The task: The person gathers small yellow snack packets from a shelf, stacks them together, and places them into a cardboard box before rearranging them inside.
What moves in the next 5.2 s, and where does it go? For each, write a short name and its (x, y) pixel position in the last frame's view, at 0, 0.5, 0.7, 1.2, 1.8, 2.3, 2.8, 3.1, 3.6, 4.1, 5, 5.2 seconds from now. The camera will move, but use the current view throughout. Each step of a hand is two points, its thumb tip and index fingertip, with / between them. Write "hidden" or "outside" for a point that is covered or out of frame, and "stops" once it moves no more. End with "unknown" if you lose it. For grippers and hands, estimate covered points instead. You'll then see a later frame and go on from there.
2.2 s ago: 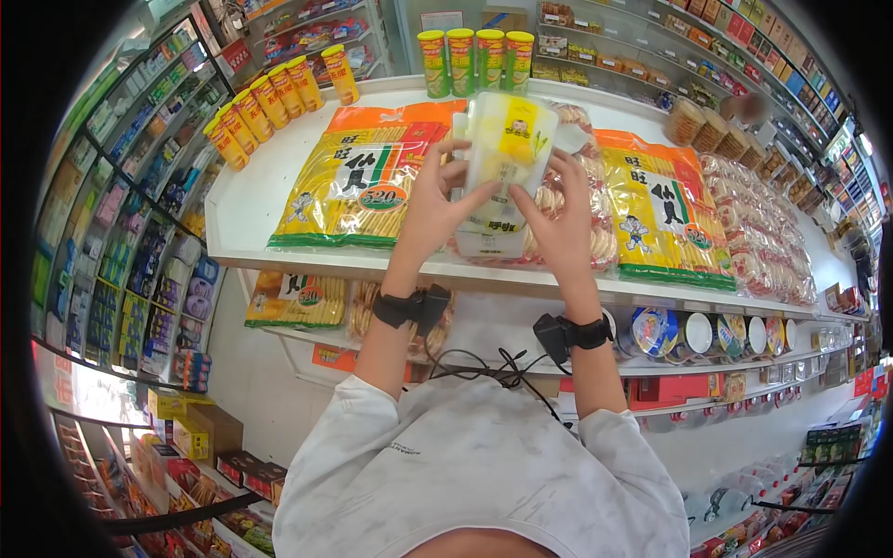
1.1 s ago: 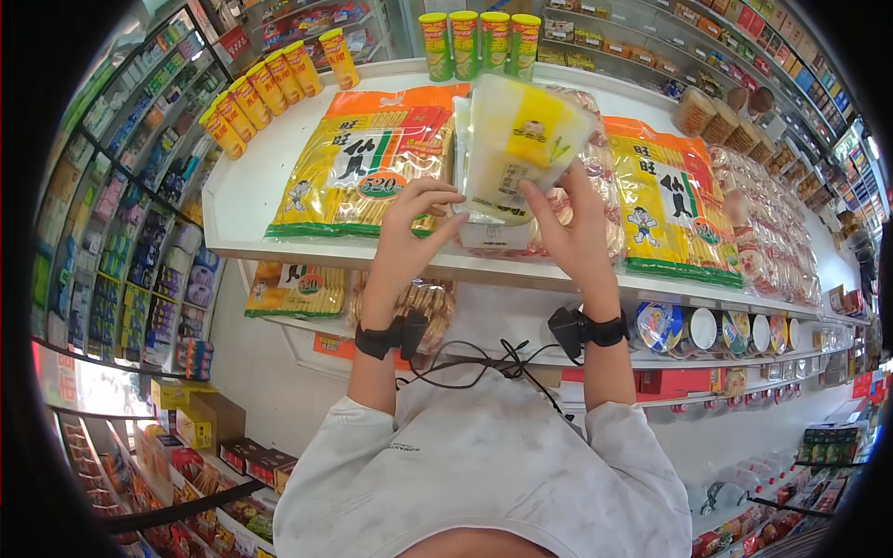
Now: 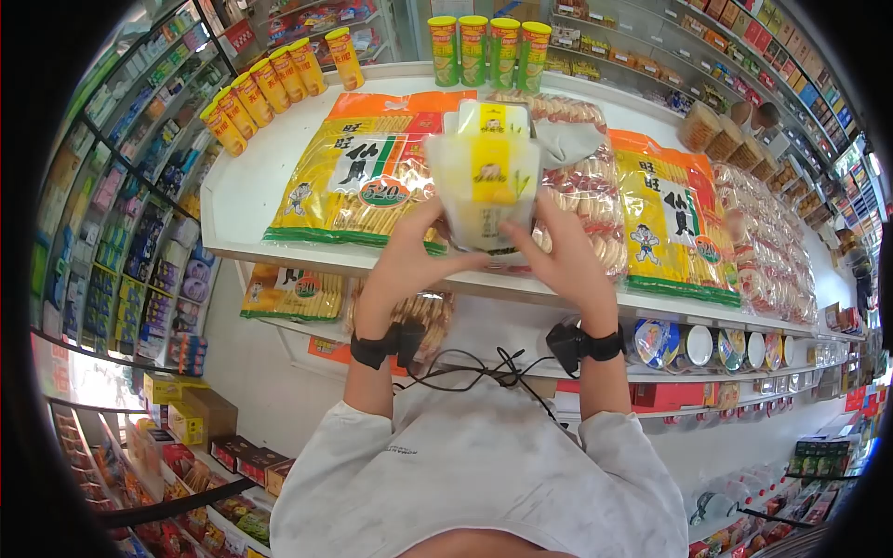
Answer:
stack of yellow and white snack packets: (486, 188) (484, 208) (482, 208) (482, 172) (481, 211) (462, 210) (440, 172) (450, 180) (446, 183) (443, 222) stops
left hand: (478, 243)/(470, 212) (486, 241)/(477, 202) (487, 245)/(476, 199) (486, 233)/(447, 165) (503, 244)/(475, 181) (486, 242)/(462, 156) (464, 203)/(443, 169) (452, 213)/(430, 174) (467, 226)/(439, 178) (473, 255)/(454, 188) (462, 255)/(441, 201) (465, 247)/(433, 185)
right hand: (504, 231)/(511, 200) (522, 183)/(549, 164) (512, 177)/(539, 167) (516, 216)/(522, 178) (536, 241)/(520, 195) (520, 189)/(538, 165) (524, 203)/(518, 181) (545, 180)/(543, 157) (521, 166)/(520, 160) (499, 174)/(520, 166) (508, 172)/(522, 165) (517, 180)/(526, 168)

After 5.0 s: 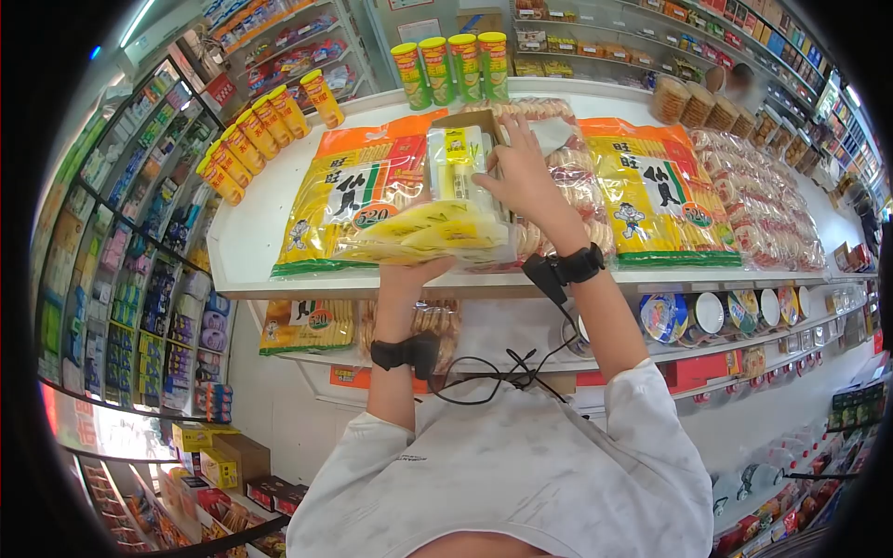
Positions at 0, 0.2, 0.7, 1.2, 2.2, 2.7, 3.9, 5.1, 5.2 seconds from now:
stack of yellow and white snack packets: (426, 233) (416, 230) (444, 182) (451, 151) (478, 164) (458, 170) (463, 186) (456, 195) (461, 197)
left hand: (448, 258)/(421, 212) (446, 248)/(409, 198) (460, 221)/(441, 190) (479, 180)/(451, 150) (498, 212)/(454, 148) (494, 228)/(460, 165) (468, 210)/(444, 166) (450, 244)/(431, 218) (454, 244)/(433, 234)
right hand: (479, 175)/(492, 167) (484, 180)/(491, 167) (493, 231)/(506, 168) (478, 169)/(497, 147) (499, 216)/(500, 151) (494, 165)/(489, 126) (454, 173)/(479, 143) (423, 182)/(430, 140) (426, 177)/(445, 149)

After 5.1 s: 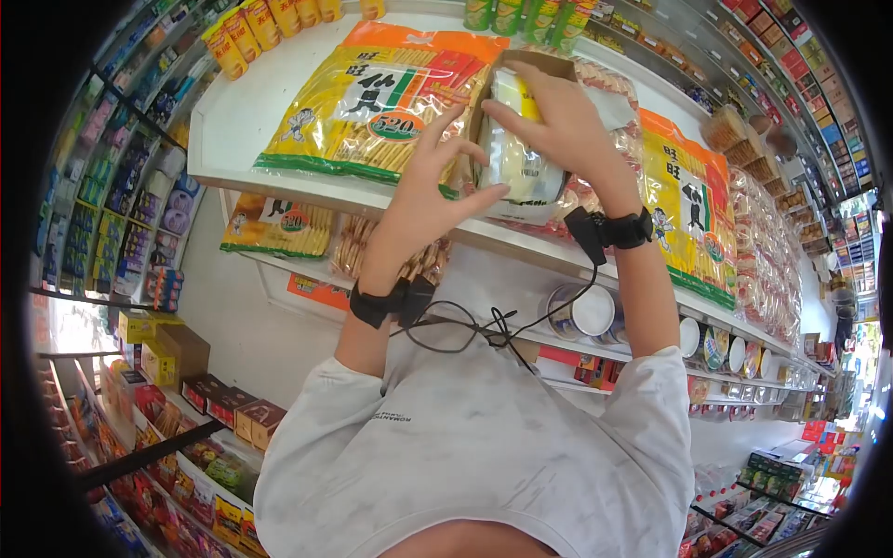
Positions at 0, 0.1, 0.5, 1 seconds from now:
left hand: (497, 191)/(485, 155) (503, 194)/(480, 174) (498, 185)/(474, 185) (504, 182)/(492, 139)
right hand: (491, 111)/(512, 68) (493, 105)/(520, 83) (481, 128)/(519, 30) (484, 127)/(501, 69)

